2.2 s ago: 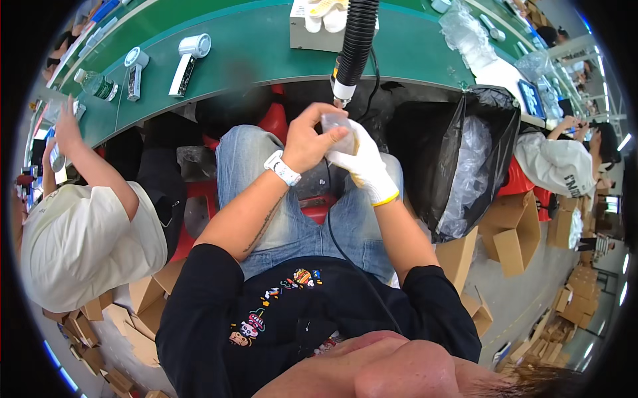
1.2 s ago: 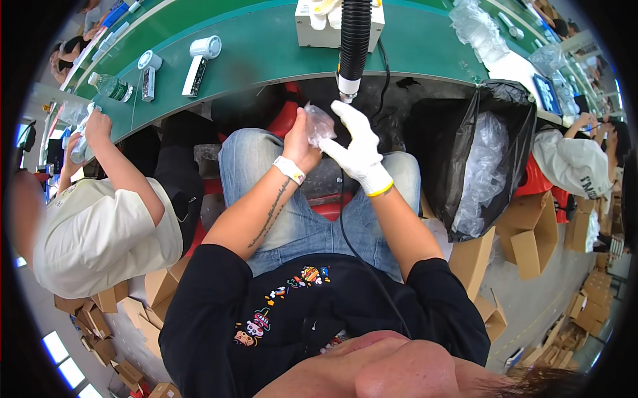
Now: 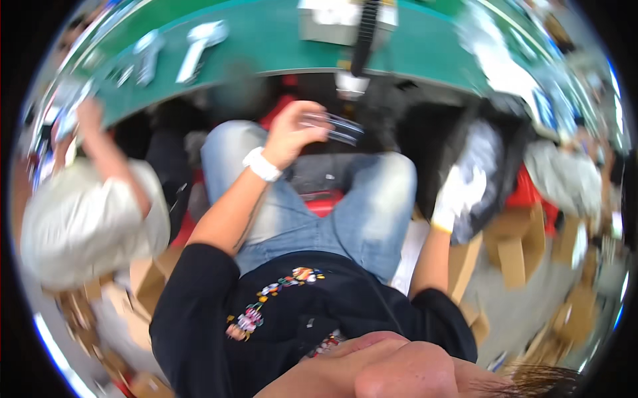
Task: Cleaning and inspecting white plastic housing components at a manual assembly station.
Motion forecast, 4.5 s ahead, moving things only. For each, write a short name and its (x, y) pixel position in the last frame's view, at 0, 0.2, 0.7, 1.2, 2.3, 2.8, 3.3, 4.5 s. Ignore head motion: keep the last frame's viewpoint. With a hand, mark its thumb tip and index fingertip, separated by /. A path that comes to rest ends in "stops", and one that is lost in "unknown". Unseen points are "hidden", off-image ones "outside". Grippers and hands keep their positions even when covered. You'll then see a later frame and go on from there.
light blue handheld fan: (198, 48) (198, 48) (199, 38) (306, 87) (317, 108) (312, 109) (308, 107) (348, 221)
clear plastic cover: (337, 127) (342, 168) (333, 114) (329, 142) (339, 128) (337, 126) (334, 126) (350, 225)
left hand: (323, 136)/(323, 111) (337, 175)/(354, 152) (213, 46)/(194, 46) (297, 86)/(314, 81) (302, 95)/(298, 84) (296, 90)/(295, 87) (296, 94)/(301, 76) (340, 233)/(342, 218)
right hand: (455, 168)/(476, 167) (364, 157)/(356, 137) (329, 134)/(342, 98) (346, 143)/(314, 141) (356, 122)/(323, 124) (354, 120)/(321, 119) (351, 120)/(321, 116) (347, 226)/(345, 218)

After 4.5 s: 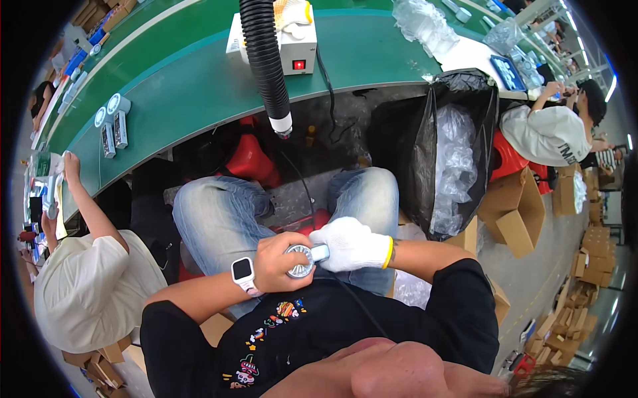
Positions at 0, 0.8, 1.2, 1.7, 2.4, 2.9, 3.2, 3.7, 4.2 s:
light blue handheld fan: (307, 258) (202, 30) (202, 13) (168, 32) (168, 32) (168, 32) (168, 32) hidden hidden
light blue handheld fan: (119, 119) (119, 119) (119, 119) (119, 119) (119, 119) (119, 119) (126, 99) (276, 134) (271, 145)
clear plastic cover: (321, 255) (199, 29) (201, 13) hidden hidden hidden hidden hidden hidden
clear plastic cover: hidden hidden hidden (289, 141) (303, 137) (295, 143) (282, 145) (301, 162) (286, 171)
small clear plastic bag: hidden (461, 46) (464, 55) (288, 137) hidden hidden hidden hidden hidden
left hand: (312, 265)/(308, 252) (195, 49)/(189, 32) (210, 28)/(197, 14) (265, 132)/(291, 124) (268, 119)/(286, 122) (173, 111)/(166, 109) (135, 103)/(124, 107) (279, 138)/(273, 126) (256, 132)/(250, 114)
right hand: (320, 256)/(316, 249) (455, 50)/(468, 41) (458, 49)/(465, 47) (279, 151)/(281, 127) (414, 126)/(389, 125) (283, 151)/(283, 128) (284, 164)/(284, 135) (288, 175)/(299, 140) (301, 152)/(297, 135)

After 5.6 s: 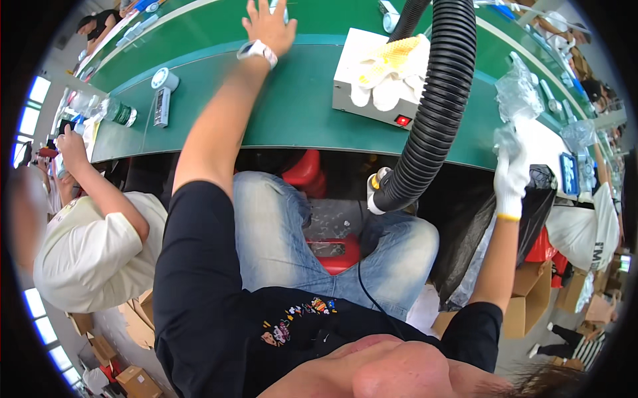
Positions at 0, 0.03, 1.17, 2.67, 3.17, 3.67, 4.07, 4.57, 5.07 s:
light blue handheld fan: hidden hidden (192, 82) (358, 225) (345, 243) (340, 295) (249, 62) (269, 6) hidden
clear plastic cover: (508, 141) (506, 147) (376, 189) (355, 224) (358, 231) (350, 282) (263, 38) hidden hidden
small clear plastic bag: (507, 138) (506, 144) (508, 227) hidden hidden hidden hidden hidden hidden
small clear plastic bag: hidden hidden hidden hidden hidden hidden (523, 110) (496, 139) (336, 201)
left hand: (289, 28)/outside (292, 29)/(282, 2) (358, 169)/(361, 175) (335, 196)/(329, 165) (337, 215)/(341, 189) (335, 298)/(344, 273) (263, 73)/(237, 43) (293, 45)/(291, 25) (314, 180)/(334, 163)
right hand: (502, 152)/(514, 136) (498, 157)/(512, 143) (506, 224)/(502, 210) (377, 216)/(362, 199) (350, 247)/(364, 210) (340, 285)/(344, 267) (516, 119)/(531, 108) (508, 151)/(506, 143) (327, 214)/(345, 184)

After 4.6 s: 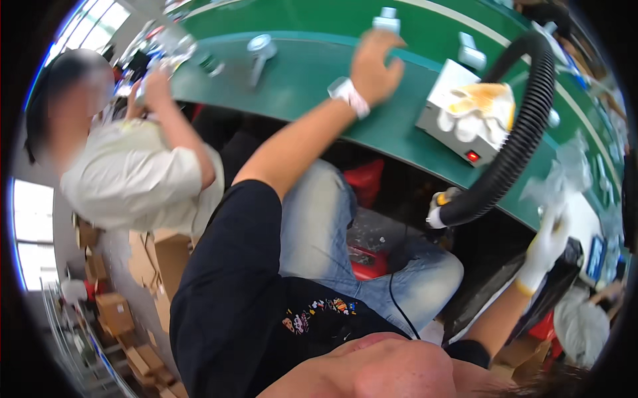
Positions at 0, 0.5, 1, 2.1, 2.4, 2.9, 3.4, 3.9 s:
light blue handheld fan: (259, 58) (259, 58) (259, 58) (295, 60) (388, 171) (400, 208) (387, 232) (377, 257)
clear plastic cover: hidden (400, 207) (422, 219) (404, 218) (401, 225) (396, 231) (398, 238) (389, 265)
small clear plastic bag: (544, 193) (396, 206) (505, 253) hidden hidden hidden hidden hidden
left hand: (399, 61)/(401, 44) (385, 179)/(405, 173) (411, 189)/(415, 190) (300, 75)/(301, 65) (395, 182)/(397, 169) (394, 195)/(396, 163) (388, 220)/(398, 199) (369, 269)/(381, 246)
right hand: (551, 206)/(552, 200) (385, 215)/(408, 194) (511, 261)/(508, 248) (392, 235)/(414, 208) (388, 237)/(411, 212) (393, 233)/(415, 204) (391, 251)/(417, 220) (378, 273)/(383, 256)

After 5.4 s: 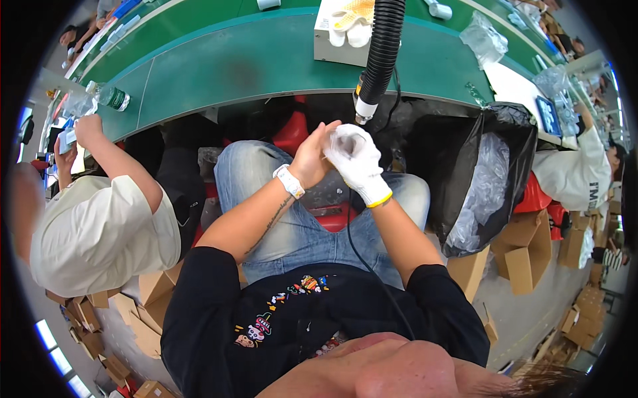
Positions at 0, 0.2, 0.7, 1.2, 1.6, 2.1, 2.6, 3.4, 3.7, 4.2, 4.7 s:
light blue handheld fan: hidden hidden hidden hidden hidden (150, 56) (186, 69) (343, 128) (330, 126) (336, 139) (329, 170)
clear plastic cover: (344, 145) (348, 145) (341, 157) (354, 140) (387, 123) (454, 60) (444, 93) (363, 180) (353, 178) (352, 160) (343, 177)
small clear plastic bag: (342, 143) (349, 144) (490, 152) hidden hidden hidden hidden hidden hidden hidden hidden
left hand: (328, 127)/(339, 122) (356, 144)/(355, 123) (344, 132)/(359, 137) (341, 128)/(342, 119) (344, 147)/(342, 142) (341, 148)/(338, 141) (197, 51)/(183, 43) (339, 117)/(331, 101) (331, 115)/(313, 94) (339, 130)/(321, 107) (328, 163)/(329, 150)
right hand: (328, 148)/(337, 132) (336, 151)/(345, 141) (497, 151)/(494, 155) (417, 167)/(439, 150) (387, 116)/(399, 110) (432, 57)/(445, 56) (439, 81)/(454, 76) (353, 186)/(365, 157) (346, 195)/(357, 163) (354, 151)/(359, 133) (341, 185)/(345, 155)

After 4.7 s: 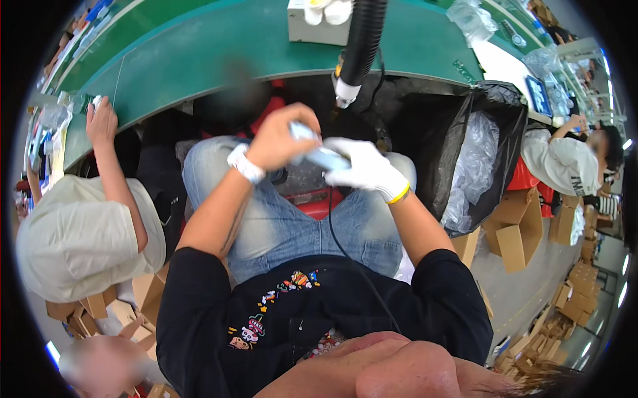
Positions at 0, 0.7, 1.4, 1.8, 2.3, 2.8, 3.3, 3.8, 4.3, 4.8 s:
light blue handheld fan: (317, 149) (240, 73) outside stops
clear plastic cover: (332, 155) (254, 73) hidden hidden hidden hidden hidden hidden hidden hidden
clear plastic cover: hidden hidden (488, 63) (323, 109) (329, 131) (345, 135) (329, 120) (361, 113) (404, 139) (403, 135)
small clear plastic bag: hidden hidden (486, 60) (321, 106) (342, 151) (485, 148) hidden hidden hidden hidden
left hand: (316, 142)/(315, 129) (186, 80)/(191, 70) (260, 16)/(258, 1) (294, 88)/(323, 87) (327, 118)/(330, 107) (340, 115)/(349, 114) (319, 110)/(319, 91) (283, 100)/(287, 108) (309, 106)/(306, 117) (306, 106)/(302, 118)
right hand: (330, 164)/(332, 133) (413, 88)/(419, 77) (487, 59)/(496, 56) (312, 120)/(325, 92) (343, 148)/(347, 138) (477, 154)/(482, 158) (358, 154)/(353, 144) (338, 120)/(346, 108) (400, 131)/(407, 130) (396, 130)/(403, 127)

